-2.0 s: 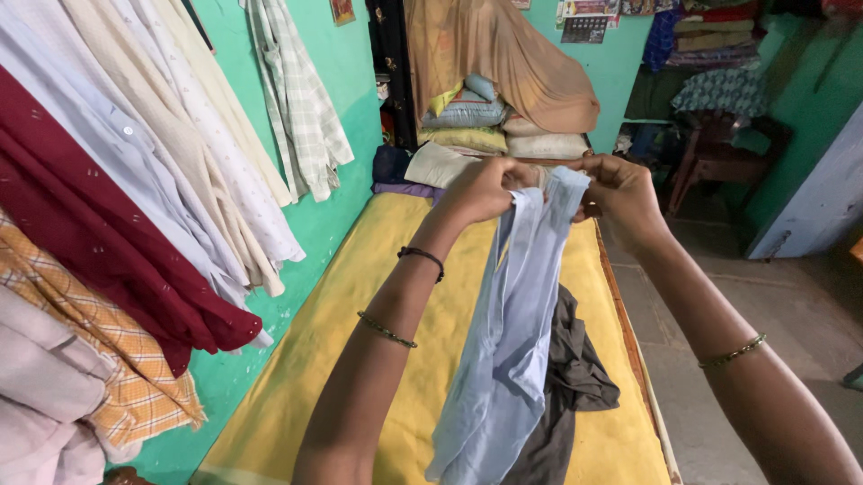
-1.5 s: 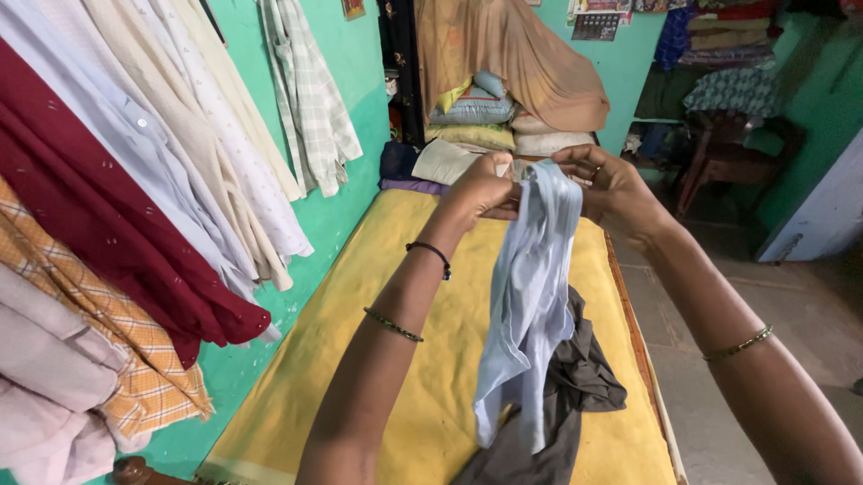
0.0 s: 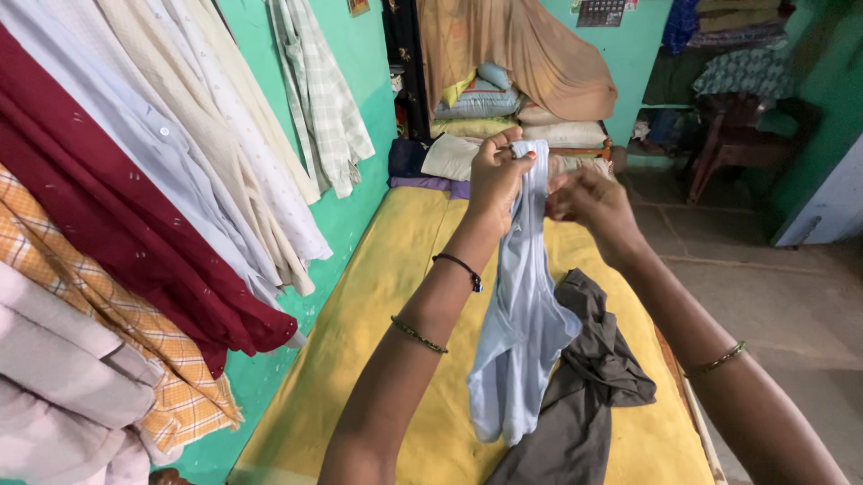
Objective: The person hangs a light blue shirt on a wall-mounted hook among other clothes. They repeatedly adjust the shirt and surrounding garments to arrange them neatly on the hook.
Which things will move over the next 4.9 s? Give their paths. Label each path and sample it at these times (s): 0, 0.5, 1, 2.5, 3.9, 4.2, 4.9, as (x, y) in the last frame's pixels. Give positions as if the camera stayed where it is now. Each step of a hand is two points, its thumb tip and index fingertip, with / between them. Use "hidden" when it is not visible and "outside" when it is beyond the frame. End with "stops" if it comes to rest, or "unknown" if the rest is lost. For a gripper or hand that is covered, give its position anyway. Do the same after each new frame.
light blue sleeveless shirt: (523, 303) (518, 305) (530, 292) (284, 344) (186, 269) (155, 256) (26, 223)
left hand: (534, 154)/(522, 131) (542, 155)/(527, 135) (550, 150)/(545, 109) (277, 206)/(243, 156) outside outside outside
right hand: (562, 187)/(555, 186) (529, 230)/(531, 224) (550, 314)/(583, 301) (306, 286)/(317, 283) (155, 165)/(144, 148) (114, 142)/(105, 119) outside

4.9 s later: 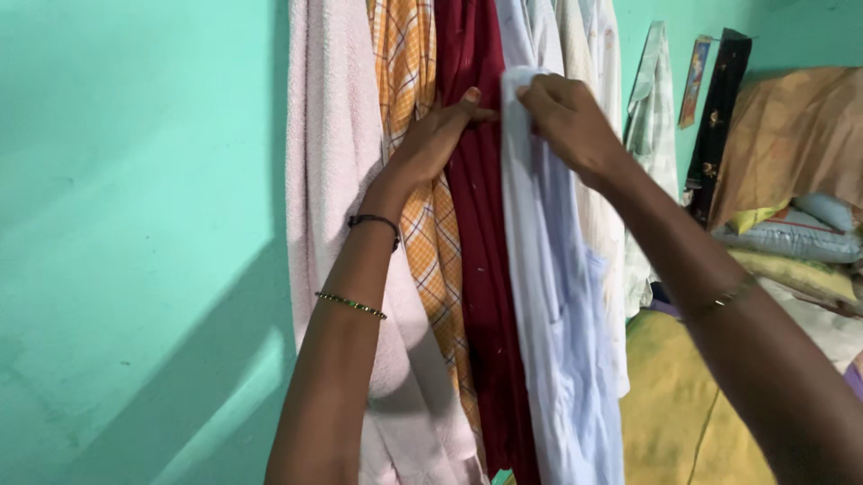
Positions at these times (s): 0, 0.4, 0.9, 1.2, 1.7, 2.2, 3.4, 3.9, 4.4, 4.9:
light blue sleeveless shirt: (564, 290) (532, 278) (521, 267) (522, 263) (517, 253) (517, 247) (519, 215) (536, 210) (561, 215) (562, 209)
left hand: (473, 100)/(490, 120) (485, 92)/(467, 70) (456, 66)/(441, 56) (452, 60)/(448, 56) (451, 57)/(449, 55) (454, 57)/(453, 55) (542, 29)/outside (543, 34)/outside (537, 52)/(534, 50) (547, 51)/(545, 42)
right hand: (526, 89)/(533, 121) (486, 56)/(487, 92) (476, 87)/(475, 99) (501, 30)/(501, 56) (512, 4)/outside (511, 38)/outside (494, 178)/(511, 160) (503, 179)/(515, 165) (569, 163)/(570, 152) (602, 67)/(625, 58)

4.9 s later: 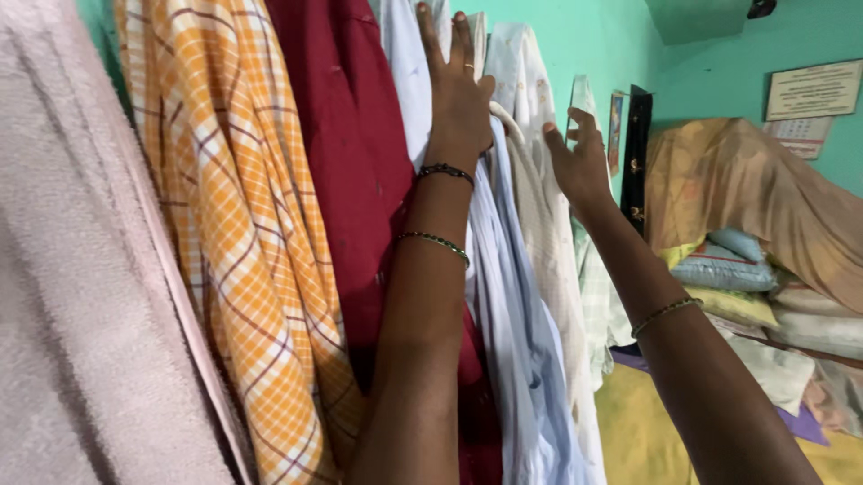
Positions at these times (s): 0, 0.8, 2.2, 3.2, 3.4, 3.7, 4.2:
light blue sleeveless shirt: (519, 317) (512, 302) (509, 340) (510, 348) (511, 348) (515, 346) (516, 343)
white shirt with small printed pattern: (553, 229) (526, 233) (589, 302) (611, 301) (600, 292) (594, 302) (582, 306)
left hand: (473, 108)/(468, 97) (465, 105)/(468, 100) (486, 154)/(483, 143) (470, 177)/(477, 155) (468, 173)/(480, 152) (473, 173)/(483, 153) (479, 175)/(486, 150)
right hand: (548, 128)/(572, 113) (517, 164)/(510, 148) (530, 213)/(541, 196) (528, 209)/(543, 193) (517, 202)/(541, 195) (517, 200)/(543, 192) (507, 159)/(497, 110)

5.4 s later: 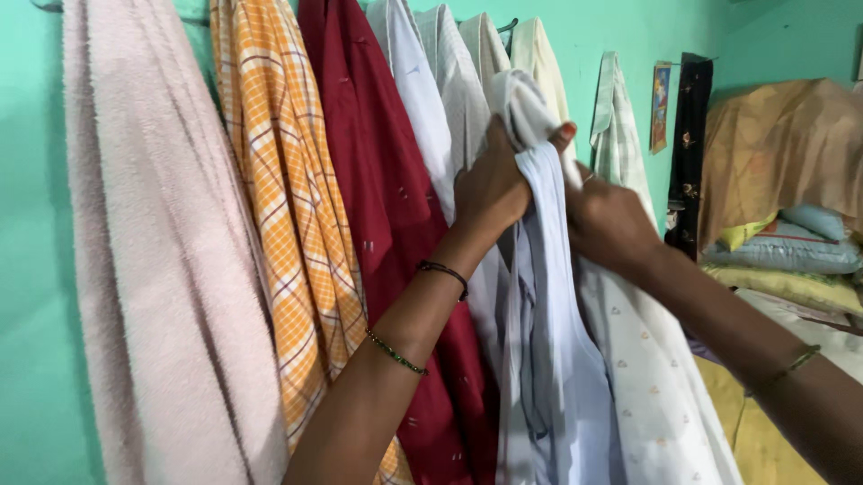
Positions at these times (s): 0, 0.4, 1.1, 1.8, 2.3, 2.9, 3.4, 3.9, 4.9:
light blue sleeveless shirt: (560, 330) (506, 335) (466, 429) (397, 458) (424, 454) (548, 432) (611, 390) (563, 341) (539, 308)
white shirt with small printed pattern: (641, 344) (565, 369) (523, 458) outside (496, 469) (622, 456) (682, 440) (632, 394) (574, 341)
maroon shirt: (391, 222) (391, 222) (391, 222) (376, 150) (432, 134) (693, 208) (837, 281) (818, 314) (638, 279)
left hand: (569, 135)/(488, 112) (490, 162)/(484, 144) (454, 272)/(448, 235) (385, 287)/(386, 253) (418, 259)/(423, 214) (567, 251)/(578, 213) (606, 235)/(616, 204) (550, 161)/(548, 145) (529, 140)/(529, 150)
right hand: (563, 214)/(559, 189) (527, 242)/(521, 233) (352, 160)/(340, 62) (383, 172)/(349, 68) (450, 83)/outside (810, 84)/(844, 5) outside outside (660, 118)/(638, 66)

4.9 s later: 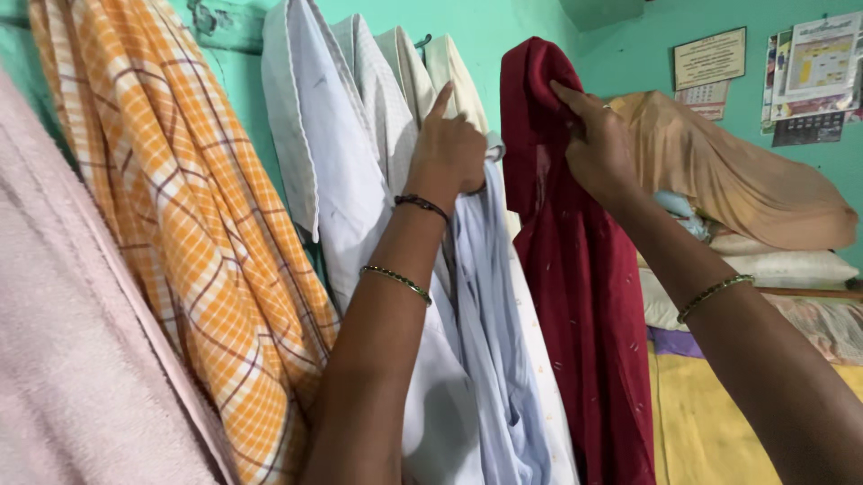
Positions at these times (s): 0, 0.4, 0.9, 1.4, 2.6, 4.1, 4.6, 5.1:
light blue sleeveless shirt: (496, 330) (488, 330) (472, 328) (482, 321) (481, 302) (506, 414) (519, 433) (558, 400)
white shirt with small printed pattern: (537, 357) (533, 361) (515, 343) (522, 336) (516, 331) (536, 433) (556, 458) (600, 430)
maroon shirt: (580, 283) (591, 283) (536, 293) (535, 287) (491, 226) (482, 248) (506, 241) (515, 184)
left hand: (458, 160)/(458, 170) (443, 182)/(444, 182) (469, 157)/(441, 144) (472, 161)/(451, 145) (451, 193)/(444, 196) (489, 355)/(482, 352) (490, 359)/(491, 345) (535, 268)/(526, 269)
right hand: (581, 129)/(556, 81) (565, 144)/(538, 102) (486, 175)/(475, 133) (508, 172)/(503, 123) (415, 46)/(413, 22) (476, 315)/(470, 309) (554, 370)/(550, 312) (561, 288)/(553, 272)

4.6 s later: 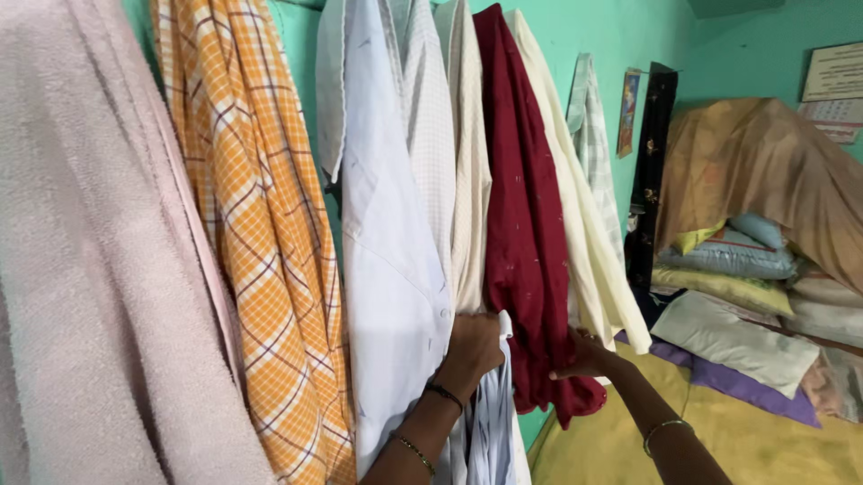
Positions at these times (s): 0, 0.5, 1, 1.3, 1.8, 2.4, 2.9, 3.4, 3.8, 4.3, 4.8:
light blue sleeveless shirt: (491, 418) (528, 396) (517, 405) (505, 428) (526, 470) outside outside outside (510, 477) (533, 438) (466, 390)
white shirt with small printed pattern: (519, 451) (559, 434) (572, 400) (598, 406) (616, 452) (603, 473) outside (548, 454) (598, 449) (646, 387) (590, 334)
maroon shirt: (526, 236) (523, 177) stops
left hand: (484, 344)/(489, 332) (541, 267)/(533, 266) (546, 240)/(555, 233) (561, 267)/(567, 264) (604, 289)/(575, 314) (609, 347)/(583, 357) (538, 334)/(539, 348) (515, 304)/(505, 296) (563, 293)/(546, 270) (550, 236)/(532, 191) (445, 196)/(452, 146)
right hand: (549, 375)/(563, 319) (567, 294)/(565, 277) (578, 320)/(564, 316) (614, 307)/(588, 306) (621, 324)/(622, 292) (626, 357)/(607, 352) (633, 345)/(584, 342) (606, 323)/(562, 328) (570, 326)/(568, 310) (654, 244)/(671, 214) (606, 181)/(617, 161)

